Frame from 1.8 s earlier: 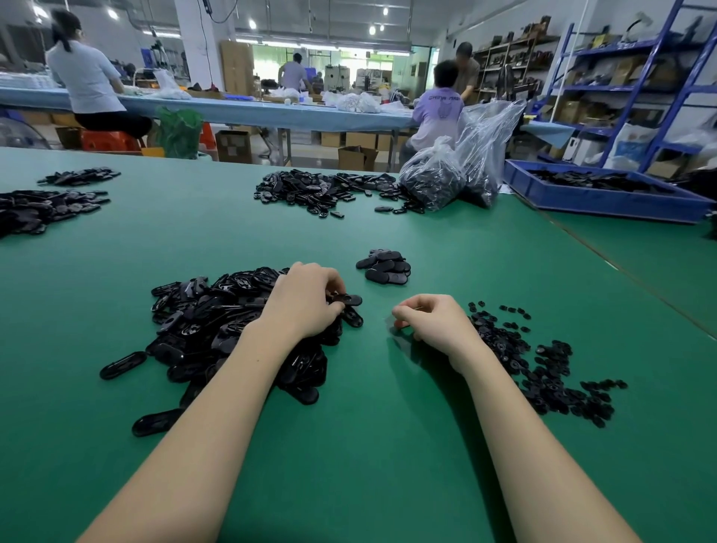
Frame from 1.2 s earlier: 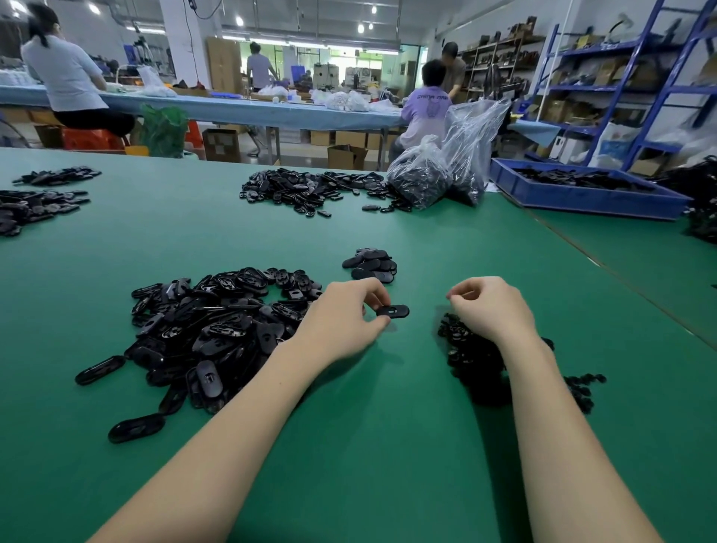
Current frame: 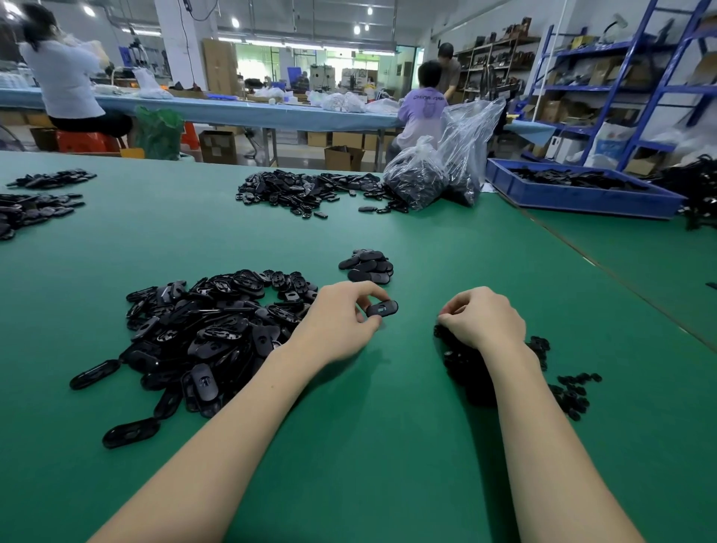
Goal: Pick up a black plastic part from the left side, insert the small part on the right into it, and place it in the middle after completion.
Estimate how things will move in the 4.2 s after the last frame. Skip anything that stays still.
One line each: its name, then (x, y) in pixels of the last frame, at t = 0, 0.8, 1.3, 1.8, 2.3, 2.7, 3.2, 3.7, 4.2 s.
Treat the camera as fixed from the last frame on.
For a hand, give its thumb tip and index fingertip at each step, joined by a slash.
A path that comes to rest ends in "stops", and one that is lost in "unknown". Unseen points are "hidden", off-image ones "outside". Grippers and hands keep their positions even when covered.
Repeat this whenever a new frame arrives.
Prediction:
black oval plastic part: (382, 309) (374, 306) (381, 295) stops
left hand: (377, 318)/(387, 303) (382, 312)/(377, 293) (378, 303)/(378, 285) (382, 305)/(382, 285) stops
right hand: (449, 318)/(443, 317) (430, 299)/(429, 300) (388, 296)/(387, 291) (388, 295)/(401, 286) (387, 296)/(402, 290) (387, 298)/(400, 294) stops

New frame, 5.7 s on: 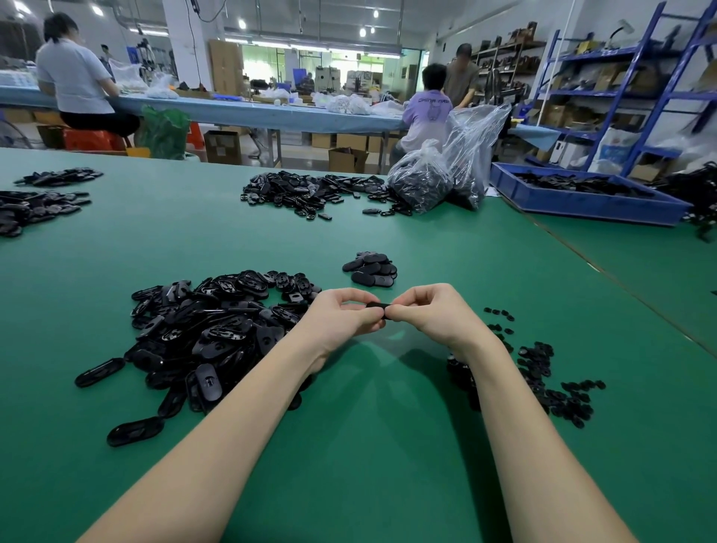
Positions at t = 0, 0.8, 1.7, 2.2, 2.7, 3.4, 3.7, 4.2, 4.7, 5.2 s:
black oval plastic part: (378, 307) (373, 306) (382, 258) (382, 260) (370, 260) stops
black oval plastic part: hidden hidden hidden hidden (335, 318) (337, 322) (356, 309) (391, 302) (386, 298) (380, 301)
left hand: (381, 315)/(378, 307) (377, 311)/(374, 305) (381, 262)/(375, 257) (379, 248)/(369, 242) (347, 275)/(349, 279) (340, 324)/(339, 313) (365, 314)/(356, 306) (387, 301)/(389, 297) (376, 300)/(378, 298) (377, 316)/(379, 295)
right hand: (386, 311)/(393, 316) (380, 310)/(388, 313) (407, 274)/(392, 294) (402, 277)/(390, 299) (386, 288)/(383, 303) (383, 297)/(380, 311) (378, 293)/(375, 306) (420, 277)/(412, 294) (449, 326)/(439, 325) (445, 331)/(436, 330)

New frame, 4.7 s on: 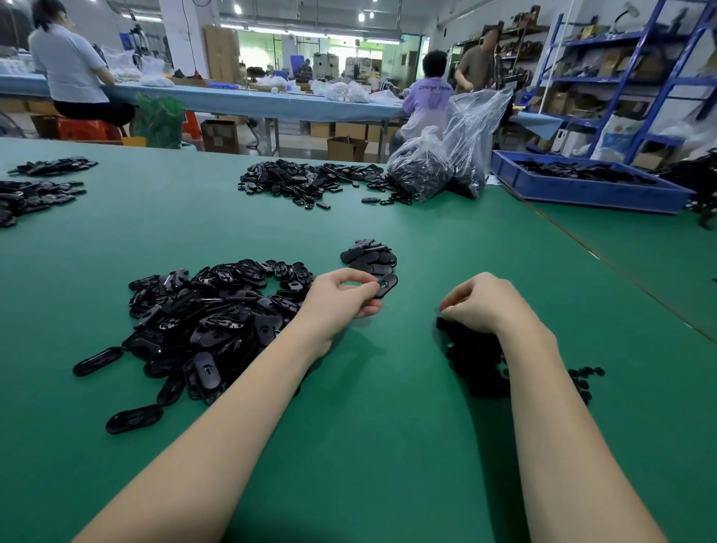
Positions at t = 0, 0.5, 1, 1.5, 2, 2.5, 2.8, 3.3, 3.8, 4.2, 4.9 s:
left hand: (375, 288)/(376, 286) (376, 304)/(378, 284) (377, 303)/(382, 284) (384, 296)/(381, 272) (379, 286)/(377, 273) (385, 295)/(380, 276) (388, 295)/(382, 277) (379, 292)/(378, 276) (378, 289)/(379, 283) (377, 294)/(376, 288) (373, 297)/(372, 288)
right hand: (449, 314)/(439, 313) (444, 319)/(435, 318) (439, 320)/(431, 321) (394, 285)/(396, 285) (398, 281)/(395, 280) (393, 284)/(398, 283) (395, 287)/(397, 286) (387, 286)/(399, 284) (376, 287)/(387, 289) (382, 294)/(384, 296) (377, 292)/(387, 295)

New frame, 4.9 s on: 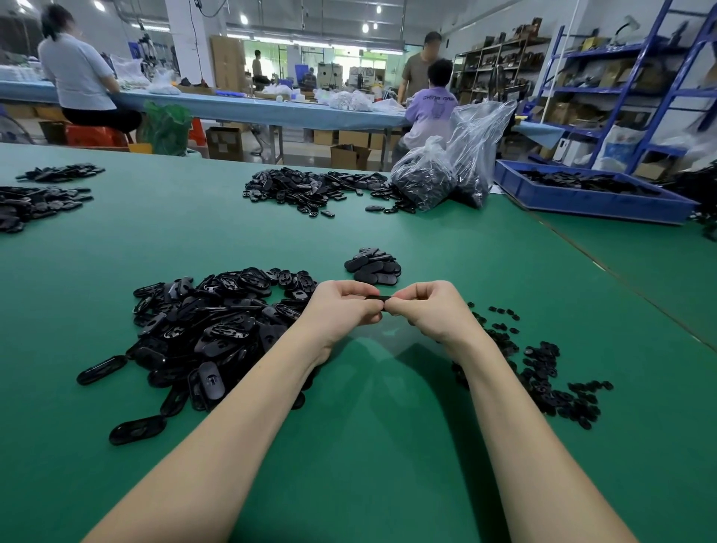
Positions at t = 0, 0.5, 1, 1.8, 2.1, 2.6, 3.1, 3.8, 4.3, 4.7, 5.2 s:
black oval plastic part: (379, 299) (374, 289) (369, 254) (369, 257) (369, 257) (369, 257) (369, 257) (369, 257) (369, 257) hidden hidden
black oval plastic part: hidden hidden hidden hidden hidden (301, 309) (321, 298) (381, 306) (380, 302) (381, 296) (382, 292)
small black round insert: hidden hidden hidden hidden hidden hidden hidden hidden hidden (413, 313) (390, 284)
left hand: (378, 307)/(378, 298) (375, 298)/(378, 285) (368, 257)/(363, 254) (361, 254)/(366, 262) (321, 271)/(339, 282) (291, 307)/(306, 306) (313, 296)/(323, 288) (374, 312)/(382, 296) (378, 314)/(382, 289) (386, 306)/(376, 284) (394, 303)/(374, 283)
right hand: (382, 302)/(392, 305) (385, 295)/(390, 294) (410, 272)/(391, 292) (405, 277)/(389, 293) (392, 281)/(380, 296) (371, 293)/(366, 309) (365, 289)/(362, 304) (437, 325)/(434, 327) (439, 338)/(436, 335) (415, 316)/(415, 318) (397, 287)/(396, 288)

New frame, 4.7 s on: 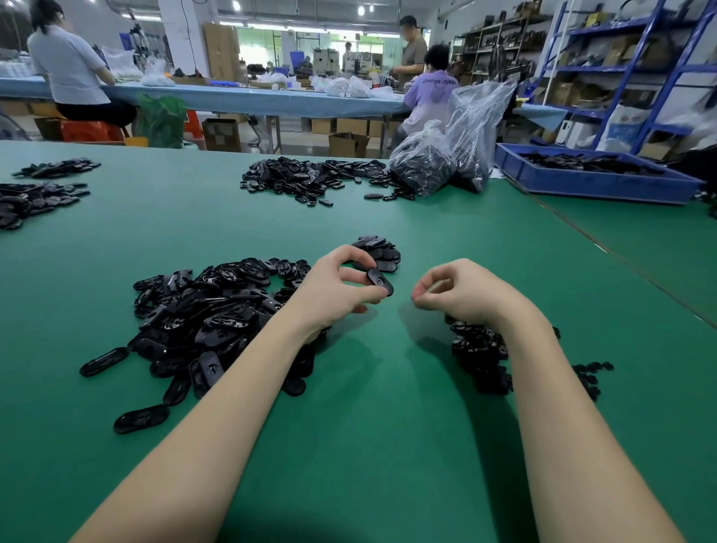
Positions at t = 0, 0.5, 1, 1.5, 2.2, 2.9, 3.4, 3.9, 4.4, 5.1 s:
small black round insert: (412, 299) (388, 270) (388, 273) (389, 277) (394, 283) hidden hidden hidden hidden hidden
left hand: (385, 293)/(374, 270) (393, 289)/(372, 270) (395, 292)/(375, 274) (396, 293)/(377, 274) (397, 299)/(387, 278) (387, 290)/(386, 276) (382, 285)/(383, 280) (382, 287)/(378, 279) (384, 295)/(377, 282) (385, 301)/(378, 288)
right hand: (414, 302)/(414, 304) (395, 273)/(394, 274) (393, 277)/(391, 277) (391, 280)/(395, 276) (401, 287)/(398, 279) (392, 280)/(400, 283) (394, 281)/(393, 286) (391, 289)/(393, 291) (391, 290)/(397, 293) (389, 292)/(400, 293)

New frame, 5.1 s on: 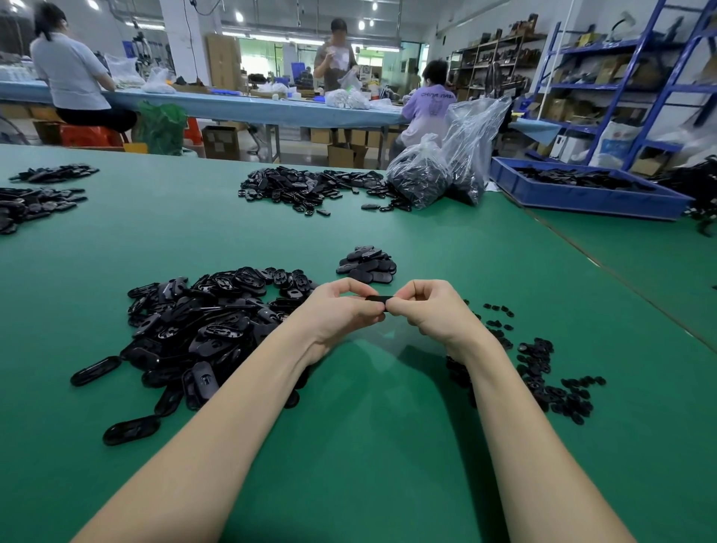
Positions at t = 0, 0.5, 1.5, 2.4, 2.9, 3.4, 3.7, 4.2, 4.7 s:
black oval plastic part: (379, 299) (380, 300) (377, 298) (372, 253) (346, 256) (313, 260) stops
black oval plastic part: hidden hidden hidden hidden (329, 315) (329, 315) (330, 314) (355, 300) (388, 304)
left hand: (380, 312)/(374, 300) (380, 311)/(373, 299) (376, 305)/(376, 291) (370, 249)/(360, 248) (344, 268)/(361, 273) (303, 290)/(332, 298) (300, 295)/(331, 302) (328, 294)/(346, 292) (383, 319)/(401, 287)
right hand: (384, 304)/(395, 305) (384, 305)/(397, 306) (387, 300)/(394, 298) (397, 279)/(391, 303) (393, 284)/(389, 305) (370, 305)/(374, 310) (337, 321)/(329, 305) (369, 292)/(364, 296) (396, 286)/(392, 293)

